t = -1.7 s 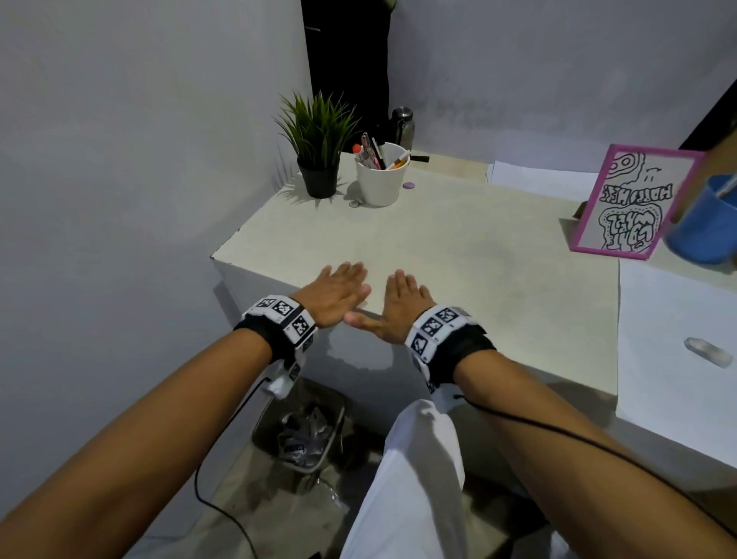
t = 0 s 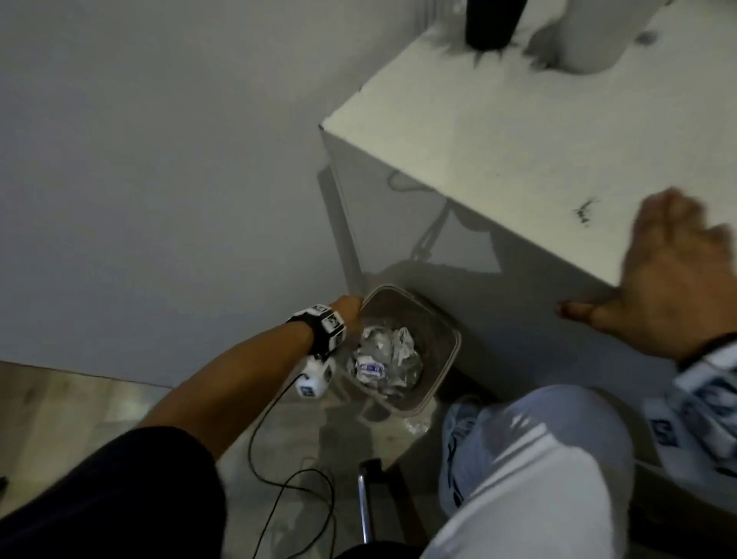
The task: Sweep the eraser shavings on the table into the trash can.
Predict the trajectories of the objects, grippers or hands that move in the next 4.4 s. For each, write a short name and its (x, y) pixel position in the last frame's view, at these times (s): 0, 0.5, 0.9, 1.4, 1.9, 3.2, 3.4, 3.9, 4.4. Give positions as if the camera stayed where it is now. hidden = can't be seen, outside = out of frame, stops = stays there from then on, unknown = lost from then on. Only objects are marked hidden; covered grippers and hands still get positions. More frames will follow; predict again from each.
brown plastic trash can: hidden (470, 377) (498, 379) (498, 388) (505, 392) (492, 388) (487, 391) (476, 401) (412, 354)

